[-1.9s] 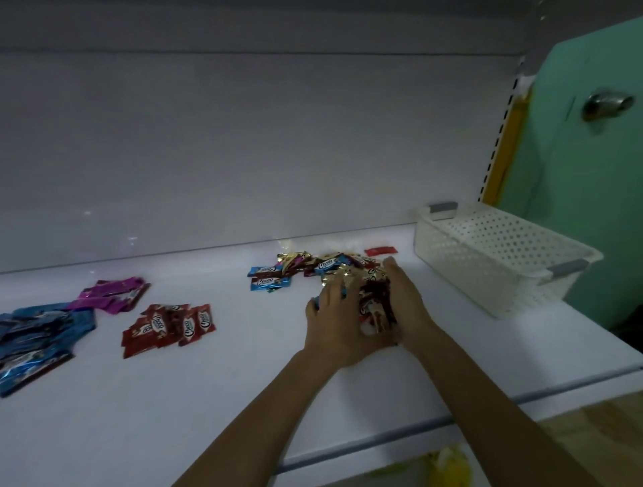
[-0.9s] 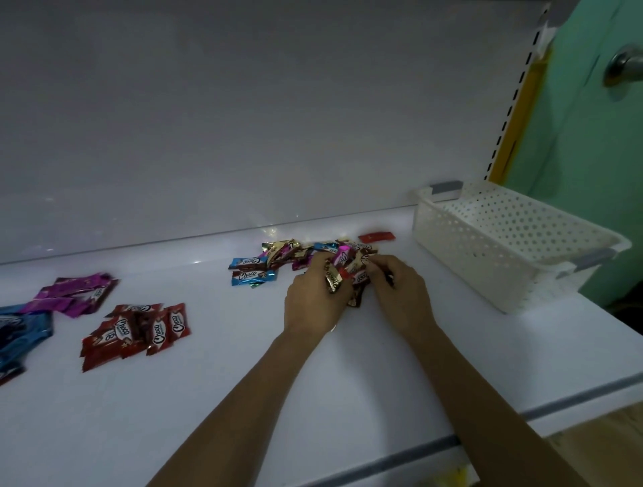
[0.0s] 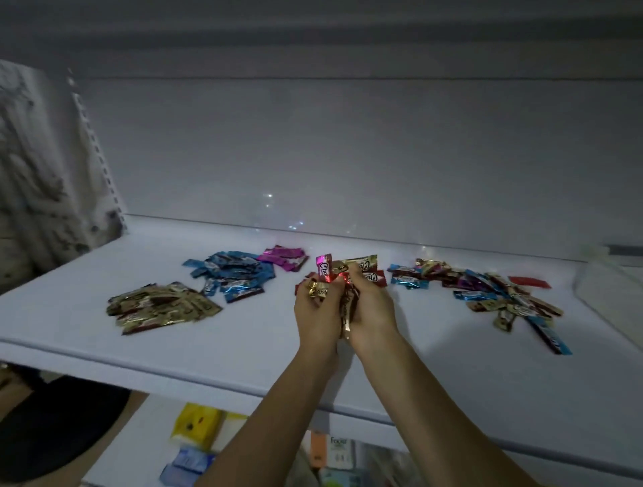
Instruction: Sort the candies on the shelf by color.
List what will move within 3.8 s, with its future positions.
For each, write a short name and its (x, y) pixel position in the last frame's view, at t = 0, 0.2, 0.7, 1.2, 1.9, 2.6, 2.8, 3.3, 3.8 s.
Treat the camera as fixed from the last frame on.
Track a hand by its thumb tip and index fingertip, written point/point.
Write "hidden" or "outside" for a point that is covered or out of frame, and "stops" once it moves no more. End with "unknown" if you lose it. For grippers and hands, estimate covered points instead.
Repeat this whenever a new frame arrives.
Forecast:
red candy: (373, 277) (339, 280) (304, 248) (189, 261) (283, 284) hidden hidden hidden hidden
pink candy: (325, 268) (289, 275) (199, 276) (159, 284) (226, 271) (278, 273) (287, 235) hidden hidden
gold candy: (357, 264) (320, 265) (281, 246) hidden hidden hidden hidden hidden hidden
handful of gold candies: (327, 291) (292, 298) (205, 296) (164, 309) (223, 294) (261, 298) (257, 297) (266, 283) (272, 265)
red candy: hidden hidden hidden hidden hidden (267, 288) (262, 286) (263, 305) (248, 286)
left hand: (339, 281)/(336, 277) (311, 287)/(301, 283) (219, 276)/(207, 281) (177, 291)/(165, 286) (240, 283)/(225, 277) (280, 290)/(263, 276) (277, 291)/(259, 273) (292, 304)/(253, 268) (254, 286)/(258, 275)
right hand: (343, 265)/(334, 269) (308, 271)/(303, 275) (286, 250)/(283, 250) (179, 268)/(187, 276) (282, 278)/(282, 276) (286, 255)/(286, 265) (300, 228)/(298, 232) (258, 292)/(261, 290) (266, 271)/(262, 270)

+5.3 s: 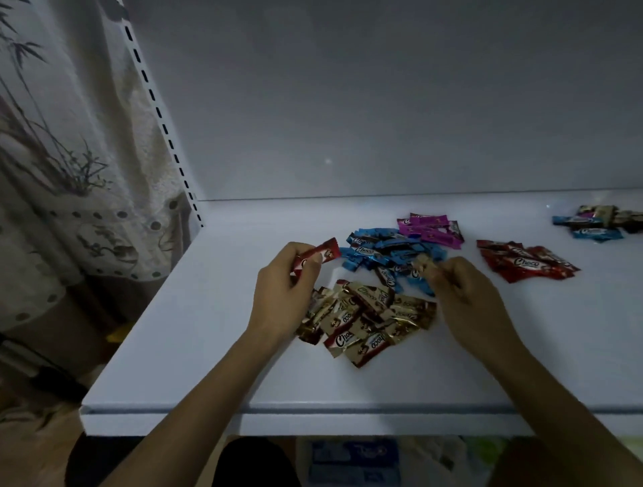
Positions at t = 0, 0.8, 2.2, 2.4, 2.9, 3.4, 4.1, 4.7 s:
pile of mixed candies: (608, 222) (608, 222) (608, 222) (608, 222) (608, 222) (608, 222) (608, 222) (633, 235)
handful of gold candies: (424, 266) (337, 289) hidden hidden hidden hidden hidden hidden
red candy: (315, 256) (301, 254) (525, 253) (527, 256) hidden hidden hidden hidden
blue candy: hidden hidden (493, 291) (490, 296) (464, 273) (405, 233) hidden hidden
left hand: (313, 252)/(322, 256) (289, 256)/(302, 250) (443, 224)/(510, 229) (442, 227)/(500, 229) (418, 217)/(458, 207) (490, 296)/(483, 296) outside outside/(622, 208)
right hand: (426, 265)/(427, 283) (353, 310)/(348, 285) (521, 242)/(524, 237) (548, 229)/(553, 224) (474, 287)/(468, 273) (409, 237)/(410, 230) outside outside

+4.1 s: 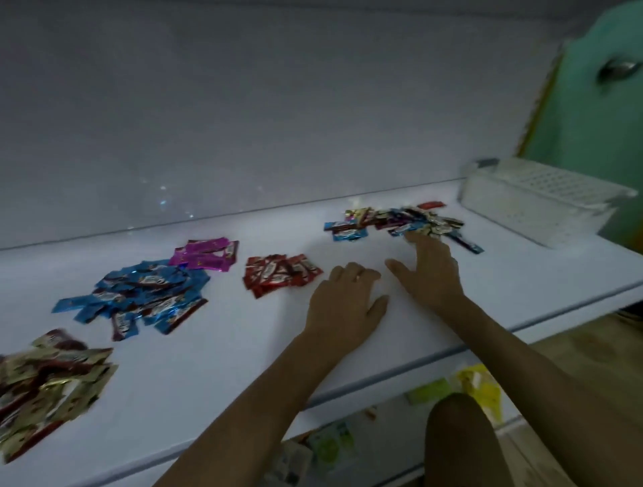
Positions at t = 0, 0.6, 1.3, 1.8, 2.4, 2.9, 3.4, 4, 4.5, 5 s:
pile of mixed candies: (410, 221) (399, 227) (402, 231) (411, 226) stops
pink candy: hidden hidden hidden (405, 206) (296, 227) (204, 249) hidden hidden hidden hidden
gold candy: hidden hidden hidden (387, 200) (261, 246) (182, 280) (175, 284) (42, 346) (12, 391) hidden
gold candy: hidden hidden hidden (370, 206) (236, 264) (158, 299) (145, 299) outside outside (108, 298)
pink candy: hidden hidden hidden hidden hidden hidden hidden outside outside (65, 396)
blue candy: hidden hidden hidden hidden hidden hidden hidden (31, 458) (28, 483) (116, 436)
left hand: (387, 293)/(379, 270) (384, 236)/(366, 210) (386, 216)/(385, 213) (386, 204)/(389, 203) (254, 256)/(261, 262) (177, 286)/(190, 288) (155, 288)/(185, 292) outside outside (57, 385)/(43, 356)
right hand: (387, 258)/(408, 234) (399, 228)/(423, 206) (397, 229)/(414, 209) (409, 202)/(407, 207) (297, 224)/(301, 218) (214, 231)/(222, 223) (183, 272)/(185, 268) (41, 337)/(51, 326) outside (132, 281)/(122, 288)

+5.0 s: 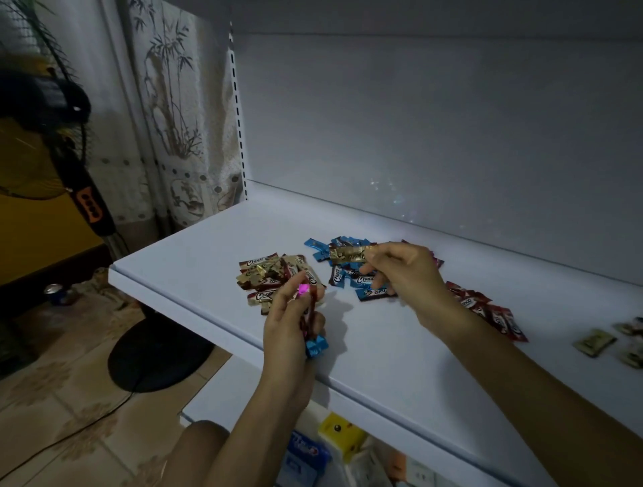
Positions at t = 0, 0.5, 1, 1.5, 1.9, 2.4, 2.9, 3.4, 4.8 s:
gold candy: (351, 254) (298, 288) hidden hidden hidden hidden hidden hidden hidden
pink candy: (304, 299) (265, 308) (318, 282) (422, 282) (525, 288) (463, 236) (429, 250) hidden hidden
gold candy: hidden hidden hidden hidden (445, 283) (426, 270) (427, 274) (469, 272) (288, 272)
blue candy: (315, 345) (282, 353) (328, 334) hidden hidden hidden hidden (408, 306) (265, 301)
left hand: (306, 290)/(309, 268) (255, 293)/(273, 295) (307, 268)/(334, 277) (409, 285)/(416, 260) (445, 285)/(452, 295) (425, 270)/(430, 284) (426, 273)/(433, 280) (401, 266)/(436, 272) (247, 258)/(273, 253)
right hand: (370, 251)/(361, 252) (315, 301)/(302, 291) (341, 291)/(323, 285) (435, 271)/(429, 284) (538, 287)/(537, 278) (472, 238)/(477, 242) (462, 241)/(443, 259) (487, 272)/(485, 280) (295, 280)/(290, 276)

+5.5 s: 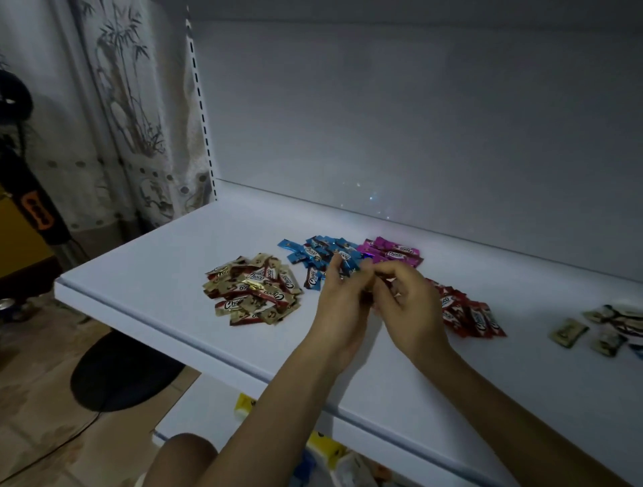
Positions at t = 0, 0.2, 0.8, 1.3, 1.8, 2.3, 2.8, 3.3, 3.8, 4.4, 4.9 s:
pile of mixed candies: (621, 327) (621, 327) (621, 327) (621, 327) (621, 327) (621, 327) (621, 327) outside outside outside outside
blue candy: (342, 281) (369, 274) (349, 274) hidden hidden hidden hidden hidden hidden hidden hidden
blue candy: hidden (359, 286) (334, 280) (348, 274) (343, 273) hidden hidden hidden hidden hidden hidden
handful of gold candies: hidden hidden hidden hidden hidden hidden hidden hidden hidden outside (627, 303)
left hand: (370, 267)/(359, 251) (357, 276)/(354, 250) (334, 271)/(335, 253) (349, 288)/(348, 264) (344, 283)/(352, 279) (463, 348)/(450, 303) outside/(622, 345) outside/(639, 313) outside outside (638, 306)/outside
right hand: (370, 276)/(363, 269) (371, 274)/(370, 270) (353, 262)/(344, 251) (346, 264)/(346, 266) (353, 272)/(347, 267) (468, 326)/(472, 300) outside outside outside outside outside

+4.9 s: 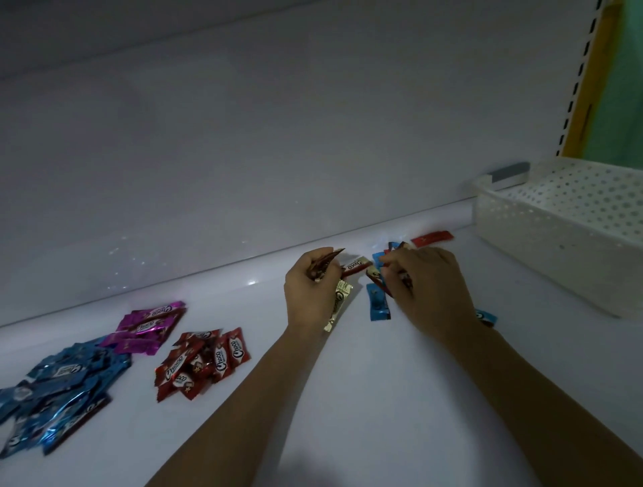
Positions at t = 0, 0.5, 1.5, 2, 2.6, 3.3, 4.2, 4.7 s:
pile of mixed candies: (394, 269) (408, 284) hidden hidden hidden hidden hidden hidden
handful of gold candies: (325, 265) (275, 276) outside outside outside outside outside outside
gold candy: (355, 266) (312, 283) (28, 387) outside outside hidden hidden hidden
gold candy: (339, 303) (279, 324) outside outside outside hidden hidden hidden
left hand: (333, 263)/(335, 250) (287, 271)/(292, 258) outside outside outside outside outside outside
right hand: (384, 266)/(385, 264) (303, 290)/(298, 273) (17, 406)/(19, 397) outside outside outside outside outside

